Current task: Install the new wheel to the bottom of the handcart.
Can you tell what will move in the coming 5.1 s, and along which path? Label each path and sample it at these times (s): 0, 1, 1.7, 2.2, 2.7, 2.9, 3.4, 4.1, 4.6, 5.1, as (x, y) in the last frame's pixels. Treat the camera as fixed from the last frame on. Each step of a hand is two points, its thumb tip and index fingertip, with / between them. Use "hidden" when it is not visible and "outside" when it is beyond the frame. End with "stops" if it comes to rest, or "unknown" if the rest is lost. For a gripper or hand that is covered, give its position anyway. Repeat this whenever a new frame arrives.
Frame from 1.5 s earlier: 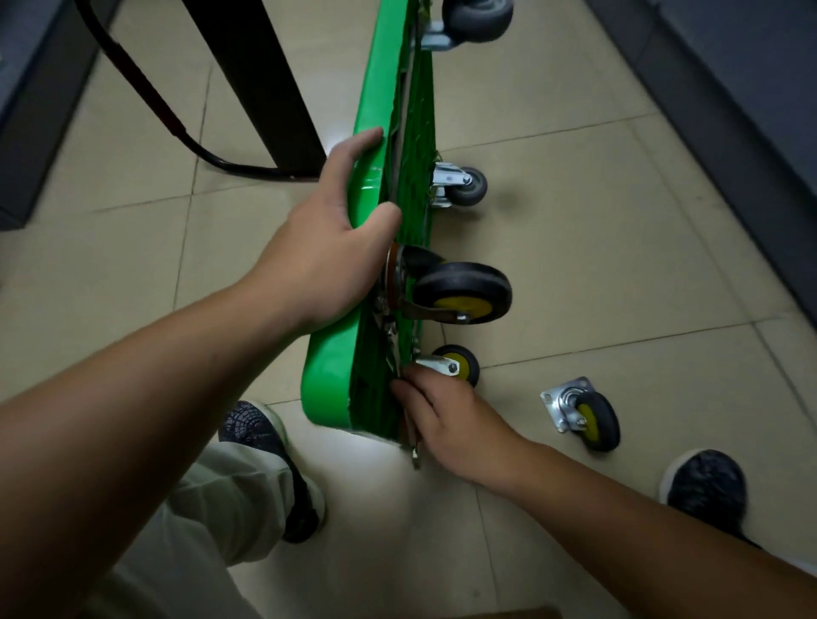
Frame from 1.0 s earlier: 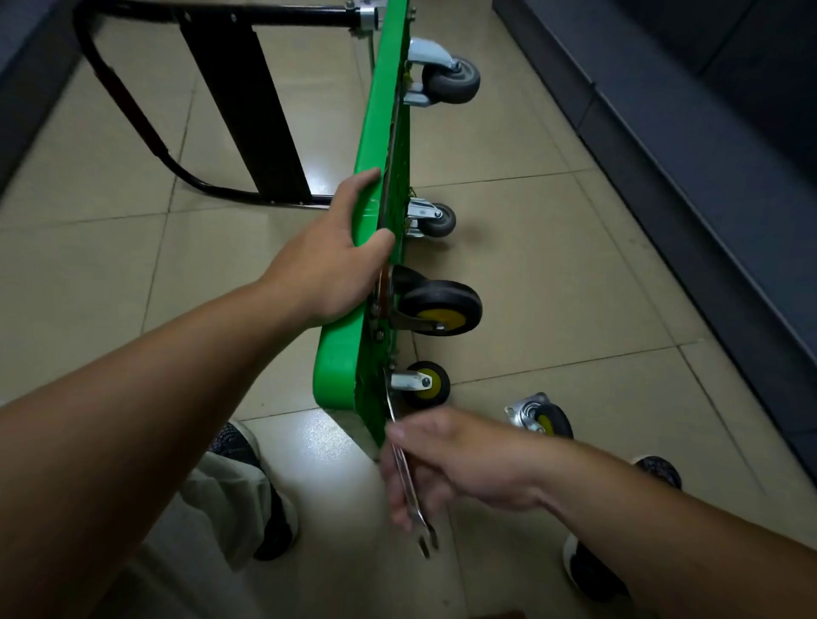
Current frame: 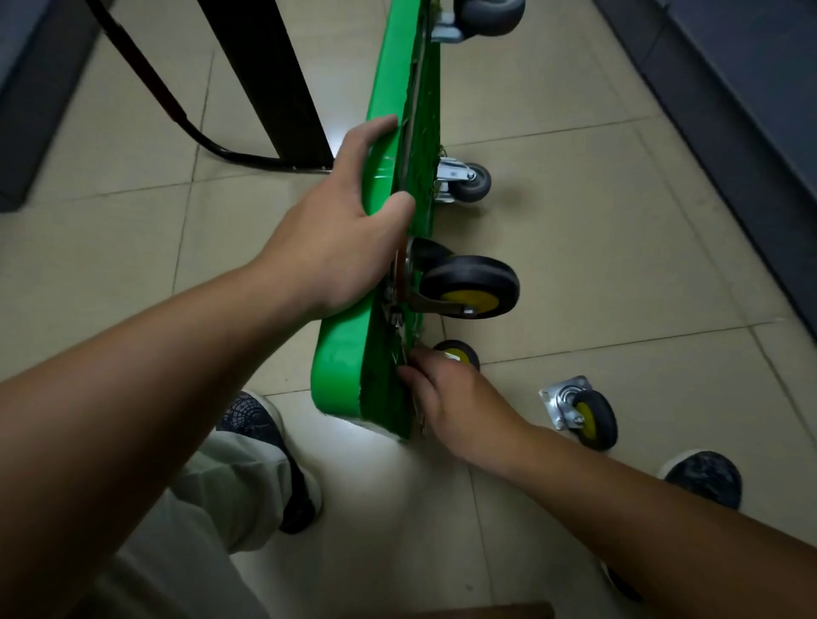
silver open-end wrench: (407, 373) (423, 344) (429, 407) (459, 400) (426, 336) (419, 333) (421, 398) (438, 345) (412, 330) (426, 393)
right hand: (400, 370)/(400, 385) (425, 353)/(420, 344) (408, 365)/(415, 405) (448, 403)/(458, 419) (426, 340)/(428, 326) (419, 338)/(417, 324) (402, 367)/(412, 398) (440, 362)/(445, 361) (409, 332)/(403, 310) (403, 371)/(416, 406)

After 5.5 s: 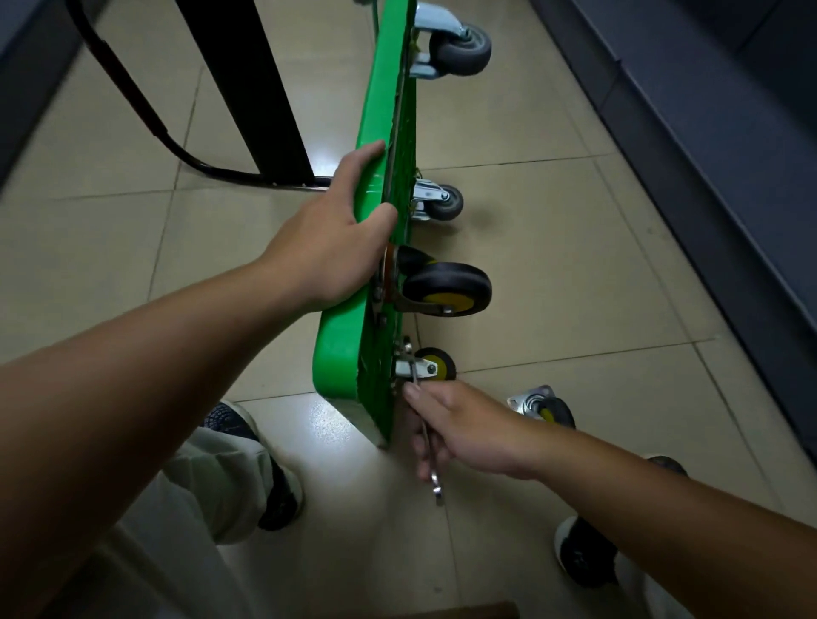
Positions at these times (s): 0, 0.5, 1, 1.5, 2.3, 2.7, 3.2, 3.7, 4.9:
silver open-end wrench: (423, 419) (397, 335) (393, 347) (418, 362) (397, 346) (390, 340) (396, 359) (398, 389) (391, 351)
right hand: (405, 386)/(413, 422) (395, 337)/(389, 320) (385, 358)/(390, 377) (423, 367)/(406, 386) (402, 362)/(399, 327) (415, 353)/(401, 327) (405, 386)/(397, 335) (386, 379)/(377, 343) (408, 366)/(399, 327)

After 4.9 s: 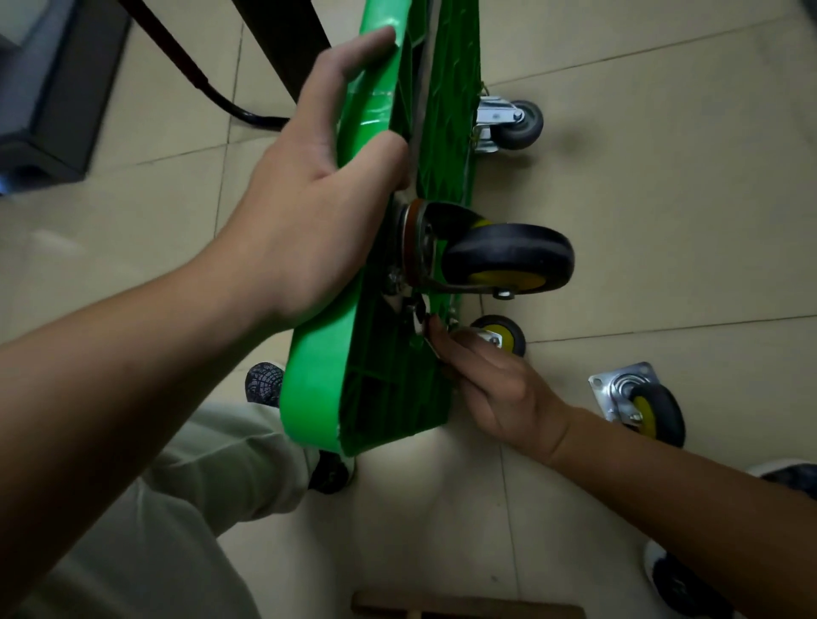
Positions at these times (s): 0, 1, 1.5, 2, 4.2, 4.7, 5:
silver open-end wrench: (429, 338) (477, 383) (447, 347) (423, 319) (437, 346) (410, 417) (461, 383)
left hand: (388, 152)/(387, 25) (395, 136)/(392, 3) (386, 137)/(381, 38) (384, 137)/(376, 40) (384, 153)/(385, 41) (394, 145)/(386, 14) (397, 144)/(392, 14)
right hand: (452, 355)/(437, 308) (486, 408)/(463, 334) unknown

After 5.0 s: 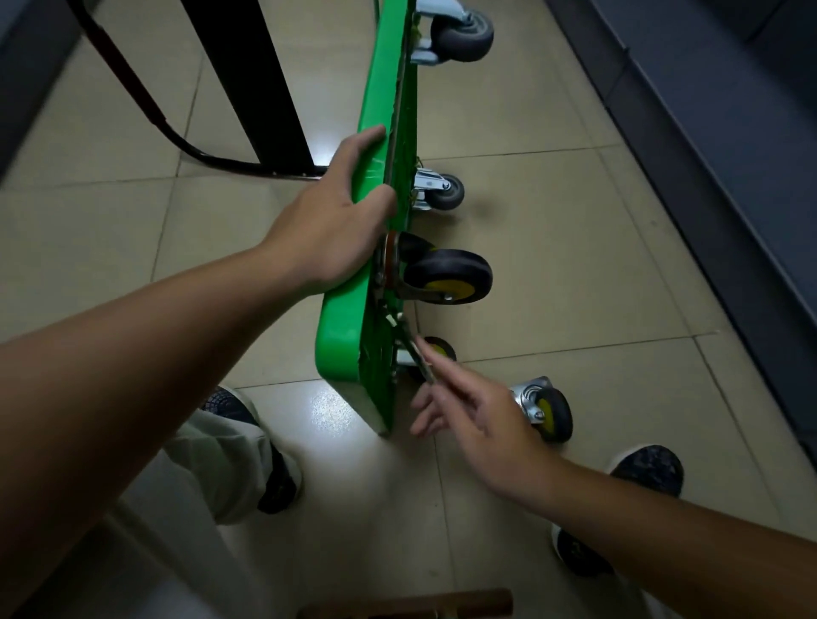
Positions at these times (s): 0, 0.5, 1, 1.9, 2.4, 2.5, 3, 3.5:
silver open-end wrench: (421, 360) (393, 327) (392, 344) (429, 352) (412, 351) (408, 351) (392, 349) (400, 368)
left hand: (392, 193)/(391, 121) (381, 195)/(383, 124) (377, 198)/(383, 130) (392, 188)/(391, 118) (374, 189)/(374, 129) unknown
right hand: (436, 389)/(423, 334) (423, 340)/(405, 312) (397, 362)/(392, 317) (438, 373)/(430, 320) unknown

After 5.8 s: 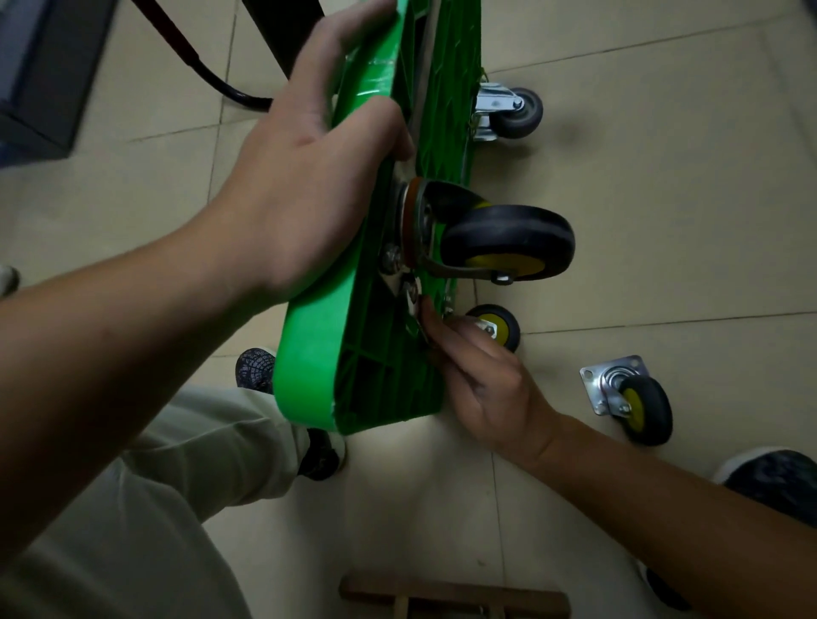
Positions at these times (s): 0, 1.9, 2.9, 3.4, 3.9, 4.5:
silver open-end wrench: (423, 325) (423, 332) (441, 317) (435, 321) (429, 325) (443, 404)
left hand: (390, 117)/(386, 9) (391, 121)/outside (399, 118)/outside unknown
right hand: (447, 346)/(438, 296) (432, 363)/(421, 303) (462, 327)/(452, 282) unknown

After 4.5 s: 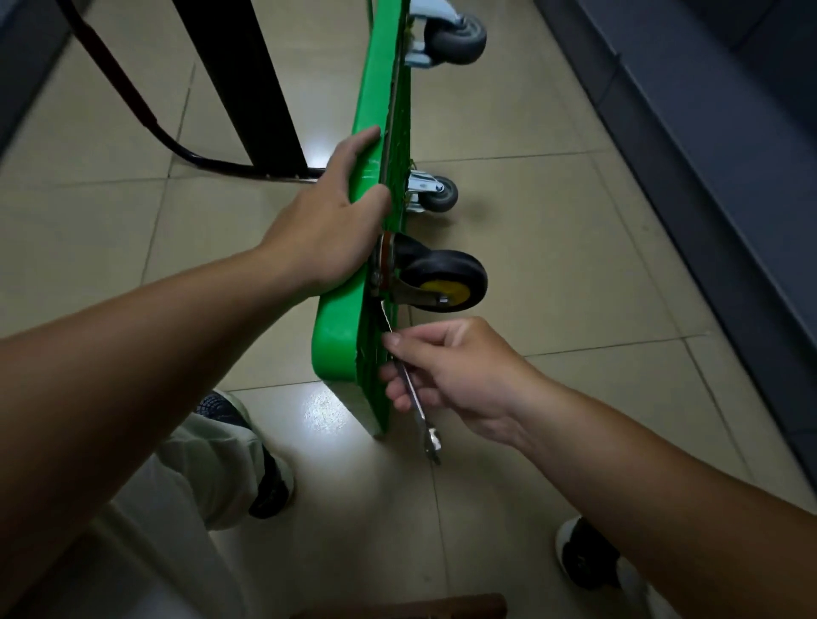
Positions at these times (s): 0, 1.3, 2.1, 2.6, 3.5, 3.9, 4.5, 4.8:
silver open-end wrench: (408, 383) (389, 329) (403, 383) (410, 348) (388, 374) (395, 377) (406, 347) (403, 335)
right hand: (387, 339)/(379, 345) (395, 329)/(391, 299) (385, 334)/(370, 348) (420, 357)/(412, 318) (386, 366)/(381, 321) (390, 366)/(390, 317) (417, 360)/(413, 322) (421, 350)/(413, 318)

